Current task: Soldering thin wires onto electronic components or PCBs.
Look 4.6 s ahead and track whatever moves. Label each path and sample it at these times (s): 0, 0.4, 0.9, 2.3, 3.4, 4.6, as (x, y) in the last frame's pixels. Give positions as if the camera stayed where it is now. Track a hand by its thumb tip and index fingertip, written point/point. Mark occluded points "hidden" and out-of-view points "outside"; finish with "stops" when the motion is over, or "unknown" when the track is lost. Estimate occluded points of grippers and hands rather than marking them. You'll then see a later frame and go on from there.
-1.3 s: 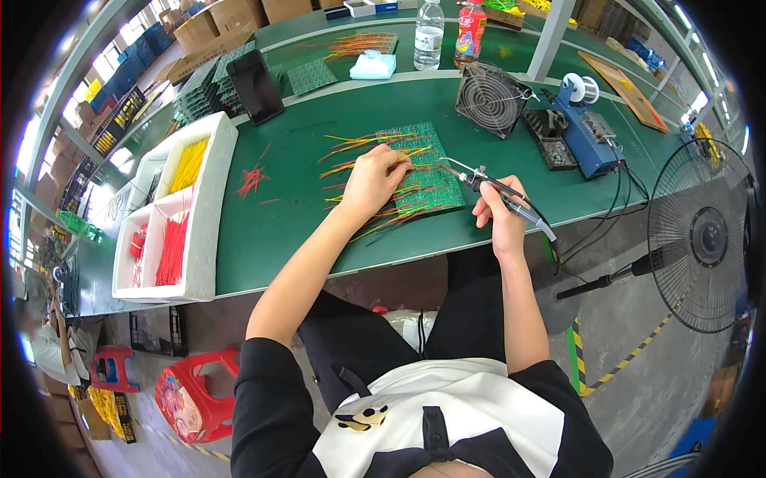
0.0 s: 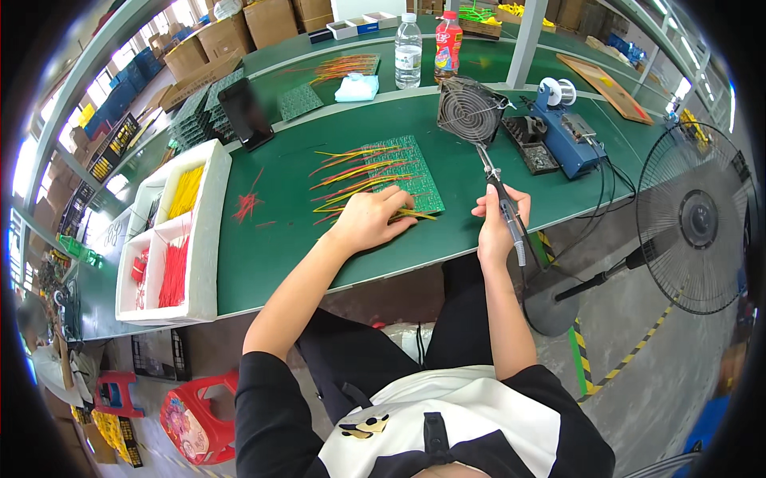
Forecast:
soldering iron with solder feeder: (504, 203) (502, 203) (492, 206) (476, 210) (478, 210) (514, 193)
thin yellow wire: (403, 213) (388, 189) (385, 190) (384, 191) (384, 191) (369, 189)
left hand: (413, 223)/(407, 208) (392, 192)/(386, 186) (389, 190)/(384, 184) (388, 191)/(384, 186) (387, 191)/(382, 187) (408, 217)/(411, 209)
right hand: (490, 187)/(498, 189) (490, 187)/(497, 188) (474, 194)/(482, 199) (461, 202)/(470, 208) (465, 199)/(473, 207) (503, 180)/(509, 182)

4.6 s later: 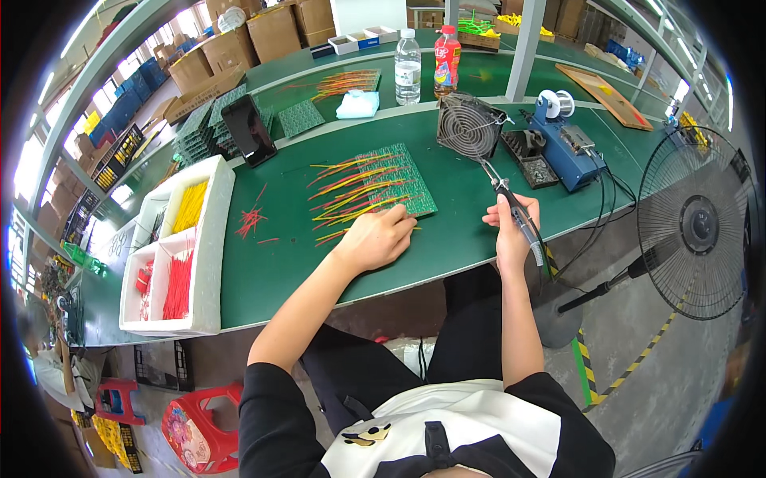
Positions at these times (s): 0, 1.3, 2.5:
soldering iron with solder feeder: (515, 209) (506, 214) (481, 238)
left hand: (409, 234)/(413, 226) (403, 215)/(401, 210) (401, 218)/(401, 212)
right hand: (503, 197)/(509, 198) (491, 204)/(497, 207) (467, 229)/(475, 237)

